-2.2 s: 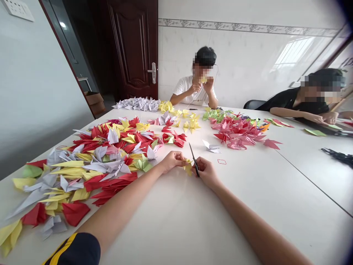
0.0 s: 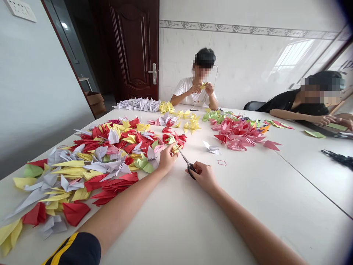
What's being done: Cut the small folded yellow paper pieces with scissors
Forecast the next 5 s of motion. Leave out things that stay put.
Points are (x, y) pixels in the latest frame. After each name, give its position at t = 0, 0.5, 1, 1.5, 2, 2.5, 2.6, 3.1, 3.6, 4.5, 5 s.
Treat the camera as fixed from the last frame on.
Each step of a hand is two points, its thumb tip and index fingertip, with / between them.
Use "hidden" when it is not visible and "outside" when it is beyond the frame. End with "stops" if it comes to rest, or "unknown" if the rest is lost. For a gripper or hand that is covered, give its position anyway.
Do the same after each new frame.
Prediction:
black-handled scissors: (188, 163) (188, 163) (192, 160) (188, 162) (193, 160) (204, 153) (201, 154) stops
yellow folded paper crane: (175, 148) (174, 147) (175, 148) (169, 144) (176, 137) (213, 125) stops
left hand: (178, 153)/(178, 142) (177, 153)/(178, 143) (178, 151)/(174, 152) (169, 142)/(168, 144) (168, 139)/(170, 142) (173, 142)/(172, 144) (174, 142)/(173, 145) (182, 150)/(180, 151) (166, 144)/(164, 141) (124, 155)/(126, 151) (127, 138)/(126, 137)
right hand: (186, 169)/(196, 173) (186, 170)/(195, 174) (189, 165)/(196, 171) (189, 167)/(194, 171) (193, 165)/(195, 167) (198, 157)/(203, 164) (197, 159)/(203, 165) stops

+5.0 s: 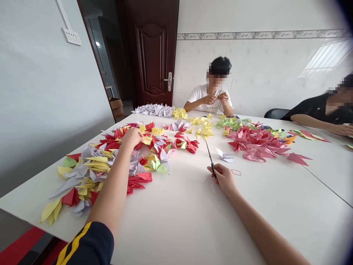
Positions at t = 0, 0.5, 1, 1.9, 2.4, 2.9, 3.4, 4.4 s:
black-handled scissors: (211, 161) (211, 160) (211, 162) (210, 163) (210, 167) (210, 165) (211, 163) (200, 168)
yellow folded paper crane: (146, 140) (185, 155) (199, 168) (202, 172) (201, 171) (200, 170) (203, 167) (190, 154)
left hand: (143, 140)/(143, 138) (184, 158)/(189, 157) (198, 171)/(201, 172) (201, 163)/(206, 164) (199, 160)/(201, 171) (199, 161)/(200, 158) (201, 172)/(202, 163) (192, 155)/(188, 157)
right hand: (207, 166)/(212, 172) (207, 166)/(210, 172) (205, 167)/(210, 171) (202, 172)/(209, 171) (205, 174)/(211, 172) (204, 172)/(212, 172) (206, 170)/(212, 170) (201, 172)/(202, 178)

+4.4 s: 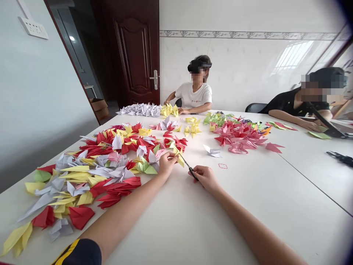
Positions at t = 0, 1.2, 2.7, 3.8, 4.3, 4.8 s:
yellow folded paper crane: (178, 154) (177, 154) (175, 154) (169, 151) stops
left hand: (180, 155)/(177, 157) (179, 156)/(177, 158) (177, 156)/(175, 157) (169, 156)/(168, 154) (169, 156)/(168, 155) (171, 151)/(169, 153)

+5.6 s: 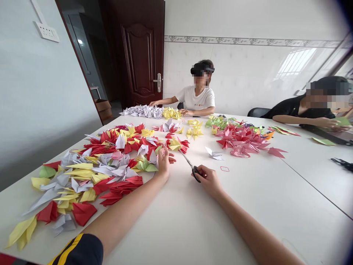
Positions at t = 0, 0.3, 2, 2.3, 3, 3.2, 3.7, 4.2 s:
black-handled scissors: (192, 167) (206, 168) (198, 162) stops
yellow folded paper crane: (175, 144) (201, 152) hidden hidden hidden hidden hidden hidden
yellow folded paper crane: hidden hidden (82, 175) (89, 173) (138, 139) (177, 173) (183, 159) (184, 159)
left hand: (168, 149)/(167, 150) (170, 149)/(169, 151) (72, 185)/(76, 177) (82, 181)/(94, 169) (138, 145)/(137, 145) (180, 169)/(175, 170) (187, 163)/(182, 153) (180, 164)/(181, 160)
right hand: (195, 173)/(197, 175) (203, 172)/(205, 172) (196, 167)/(198, 173) (196, 168)/(199, 174) (196, 166)/(198, 173) stops

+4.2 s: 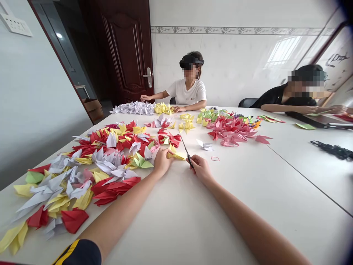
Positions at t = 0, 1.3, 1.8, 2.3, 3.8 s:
black-handled scissors: (188, 155) (198, 150) (198, 151) (199, 152) (202, 152)
yellow folded paper crane: (176, 153) (183, 156) (182, 158) (182, 156) (187, 159)
left hand: (173, 158)/(173, 154) (184, 161)/(187, 158) (185, 159)/(183, 161) (182, 159)/(182, 146) (187, 166)/(189, 162)
right hand: (186, 157)/(190, 163) (189, 159)/(192, 156) (189, 159)/(191, 157) (188, 160)/(191, 157) (193, 156)/(197, 157)

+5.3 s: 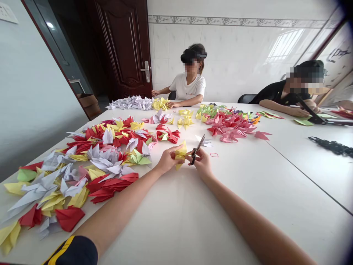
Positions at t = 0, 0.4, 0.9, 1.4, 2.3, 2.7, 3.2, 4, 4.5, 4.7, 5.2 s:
black-handled scissors: (196, 150) (197, 150) (198, 151) (201, 150) (202, 150) (204, 149) (204, 149) (198, 152) (201, 151) stops
left hand: (186, 162)/(184, 144) (184, 155)/(185, 145) (187, 160)/(184, 145) (186, 160)/(182, 144) (185, 155)/(181, 144) (185, 156)/(181, 143) (185, 155)/(180, 143) (187, 158)/(181, 146) (185, 158)/(182, 145) (184, 158)/(182, 145) (185, 162)/(186, 148)
right hand: (187, 156)/(191, 155) (187, 156)/(192, 154) (187, 154)/(192, 155) (189, 154)/(193, 154) (190, 153)/(195, 154) (192, 152)/(195, 153) (193, 151)/(194, 152) (187, 156)/(193, 154) (190, 154)/(194, 154) stops

